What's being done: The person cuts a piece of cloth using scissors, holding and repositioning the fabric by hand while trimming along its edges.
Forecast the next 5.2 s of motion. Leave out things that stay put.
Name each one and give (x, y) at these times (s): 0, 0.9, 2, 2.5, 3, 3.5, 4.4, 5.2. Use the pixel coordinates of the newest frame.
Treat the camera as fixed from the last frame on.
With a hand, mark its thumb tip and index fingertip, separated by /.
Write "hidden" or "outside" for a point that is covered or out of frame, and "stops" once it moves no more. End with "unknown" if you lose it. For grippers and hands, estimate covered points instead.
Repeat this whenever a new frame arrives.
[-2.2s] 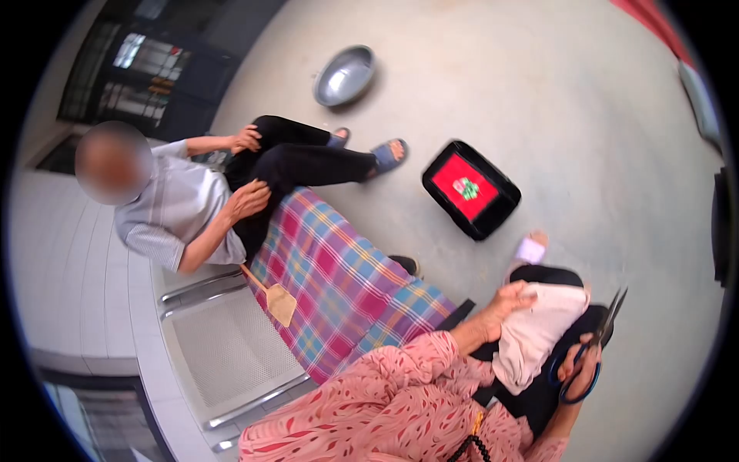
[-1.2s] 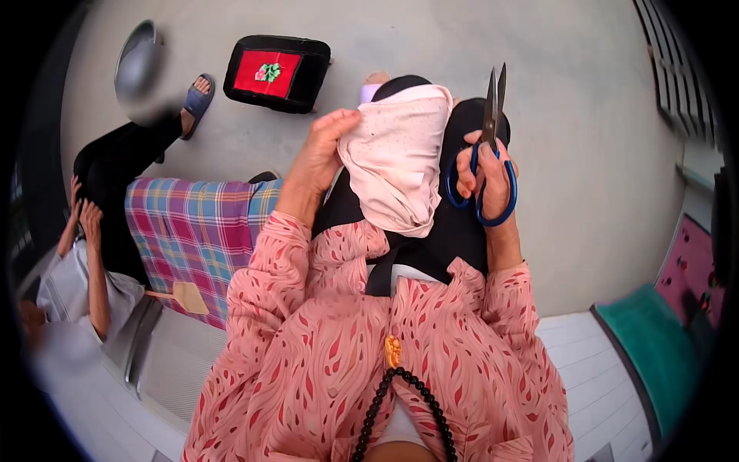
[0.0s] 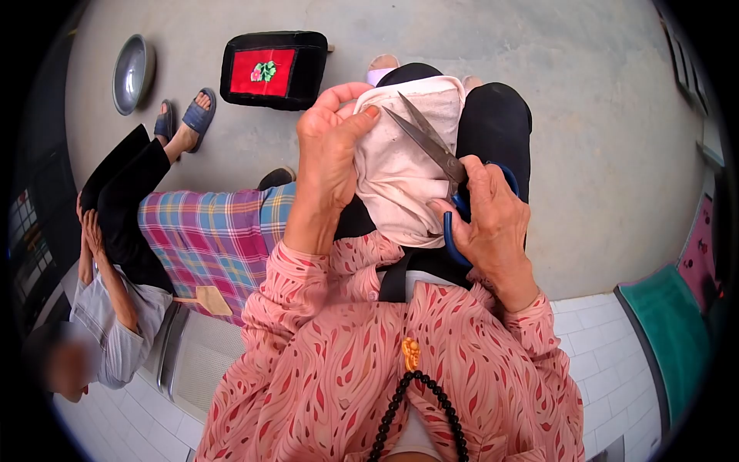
blue-handled scissors: (453, 169) (454, 160) (545, 161) (487, 175) (458, 177) (458, 170) (461, 171) (481, 164)
left hand: (377, 106)/(370, 88) (381, 118)/(376, 92) (412, 96)/(397, 94) (402, 125)/(403, 100) (400, 123)/(402, 100) (396, 125)/(398, 102) (399, 127)/(403, 101) (395, 129)/(397, 105)
right hand: (438, 203)/(468, 161) (449, 191)/(470, 150) (533, 176)/(528, 152) (464, 205)/(496, 166) (444, 210)/(474, 172) (450, 202)/(474, 163) (450, 204)/(476, 164) (454, 194)/(488, 156)

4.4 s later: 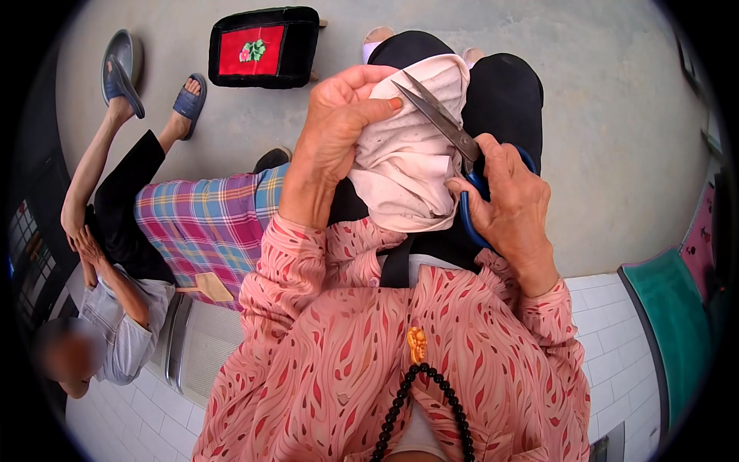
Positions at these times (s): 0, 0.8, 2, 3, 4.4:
pale pink cloth: (410, 144) (411, 146) (405, 146) (405, 138) (426, 152)
blue-handled scissors: (466, 147) (487, 139) (456, 145) (476, 126) (613, 84)
left hand: (400, 101)/(403, 75) (395, 103)/(396, 78) (380, 112)/(386, 80) (346, 141)/(348, 133) (345, 134)/(351, 116)
right hand: (455, 182)/(482, 139) (460, 171)/(495, 131) (446, 182)/(472, 140) (451, 161)/(479, 118) (565, 98)/(584, 52)

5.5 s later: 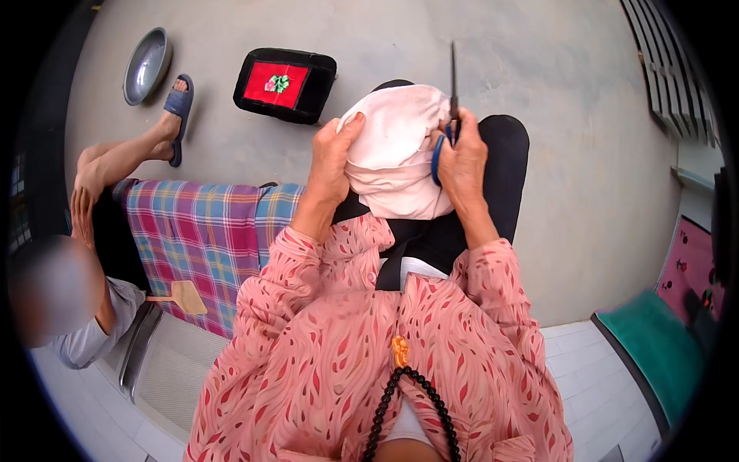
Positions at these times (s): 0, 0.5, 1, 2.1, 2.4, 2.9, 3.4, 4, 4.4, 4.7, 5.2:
pale pink cloth: (398, 150) (404, 159) (403, 164) (400, 165) (399, 166) (411, 159) (418, 162) (414, 162) stops
blue-handled scissors: (453, 115) (489, 154) (441, 201) (436, 199) (435, 199) (491, 181) (474, 198) (457, 211) stops
left hand: (358, 118)/(367, 118) (380, 152)/(380, 137) (381, 157)/(383, 142) (383, 161)/(381, 143) (383, 162)/(380, 144) (397, 151)/(398, 133) (413, 165)/(410, 141) (410, 176)/(406, 142) stops
right hand: (441, 131)/(454, 111) (457, 173)/(484, 145) (434, 223)/(453, 193) (429, 223)/(443, 191) (428, 223)/(442, 191) (472, 200)/(486, 181) (458, 222)/(480, 195) (444, 236)/(467, 203) (442, 235)/(465, 201) (444, 234)/(466, 200) (439, 237)/(459, 204)

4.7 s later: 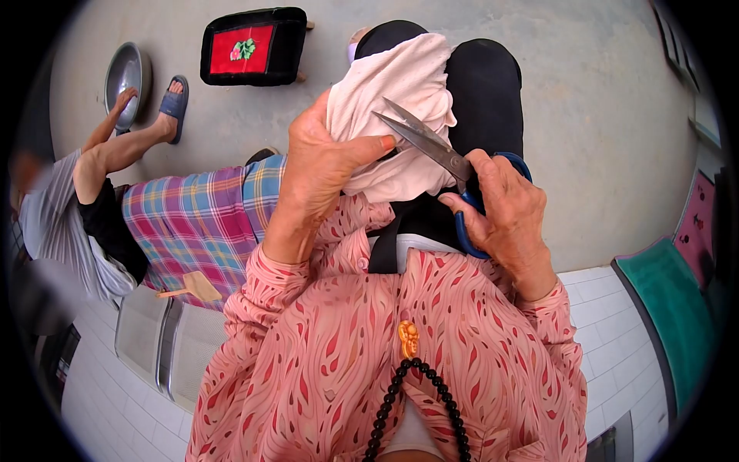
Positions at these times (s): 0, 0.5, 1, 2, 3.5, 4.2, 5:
blue-handled scissors: (458, 167) (456, 170) (463, 169) (480, 161) (484, 156) (464, 164) (496, 150)
left hand: (395, 137)/(377, 89) (391, 132)/(383, 87) (386, 127)/(383, 88) (387, 99)/(390, 76) (366, 99)/(379, 83) (358, 96)/(381, 87) (363, 114)/(372, 79)
right hand: (449, 198)/(473, 155) (442, 201)/(464, 160) (448, 199)/(472, 156) (459, 195)/(489, 154) (462, 189)/(491, 148) (447, 196)/(478, 153) (481, 174)/(493, 141)

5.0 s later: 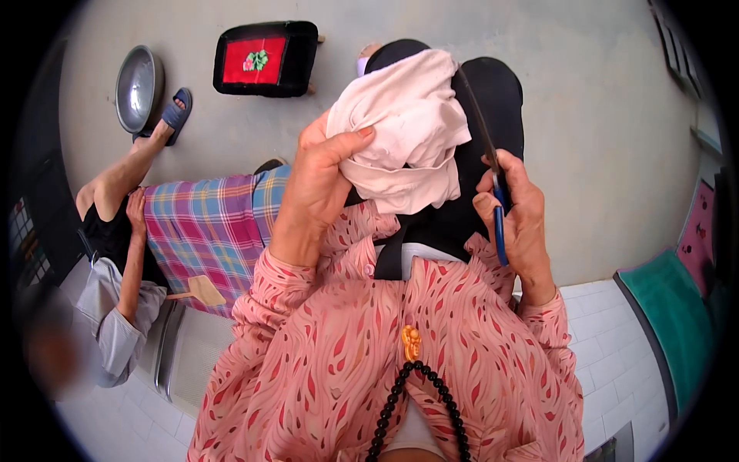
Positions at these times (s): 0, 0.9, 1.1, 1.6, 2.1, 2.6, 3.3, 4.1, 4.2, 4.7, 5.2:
pale pink cloth: (402, 129) (387, 87) (380, 80) (440, 154) (406, 114) (411, 111) (431, 118) (426, 115) stops
blue-handled scissors: (493, 165) (524, 55) (535, 50) (588, 158) (477, 86) (510, 99) (537, 142) (501, 175) (494, 178) (486, 167) (487, 162)
left hand: (371, 131)/(380, 98) (327, 64)/(329, 31) (325, 61)/(342, 38) (415, 103)/(434, 74) (364, 62)/(377, 57) (375, 65)/(384, 57) (424, 80)/(427, 64) (407, 80)/(418, 77) (406, 83)/(416, 78) (416, 107)/(408, 83) (414, 107)/(411, 85)
right hand: (479, 187)/(490, 157) (490, 93)/(495, 50) (493, 89)/(503, 52) (539, 192)/(570, 147) (459, 108)/(480, 80) (470, 107)/(500, 84) (509, 160)/(519, 131) (475, 208)/(508, 171) (473, 207)/(505, 171) (473, 195)/(502, 159) (478, 195)/(504, 155)

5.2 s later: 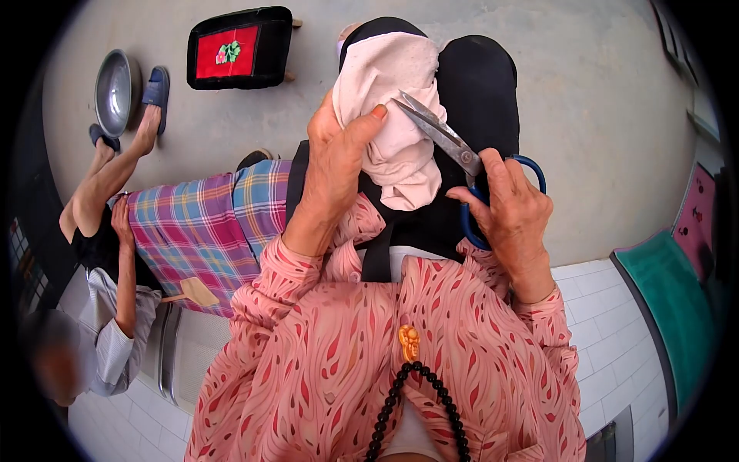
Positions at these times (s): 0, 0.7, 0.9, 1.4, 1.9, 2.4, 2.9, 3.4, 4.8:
blue-handled scissors: (468, 159) (464, 163) (466, 162) (495, 158) (465, 170) (461, 166) (460, 168) (458, 169) (455, 175)
left hand: (382, 107)/(380, 80) (380, 111)/(380, 81) (381, 111)/(381, 81) (375, 109)/(378, 84) (367, 108)/(379, 95) (366, 108)/(379, 95) (364, 107)/(378, 96) (366, 111)/(379, 97) (362, 115)/(378, 104)
right hand: (459, 194)/(486, 152) (448, 194)/(480, 156) (448, 193)/(483, 155) (464, 189)/(498, 152) (448, 200)/(480, 160) (451, 197)/(478, 156) (448, 198)/(474, 159) (441, 199)/(472, 160) (439, 209)/(470, 164)

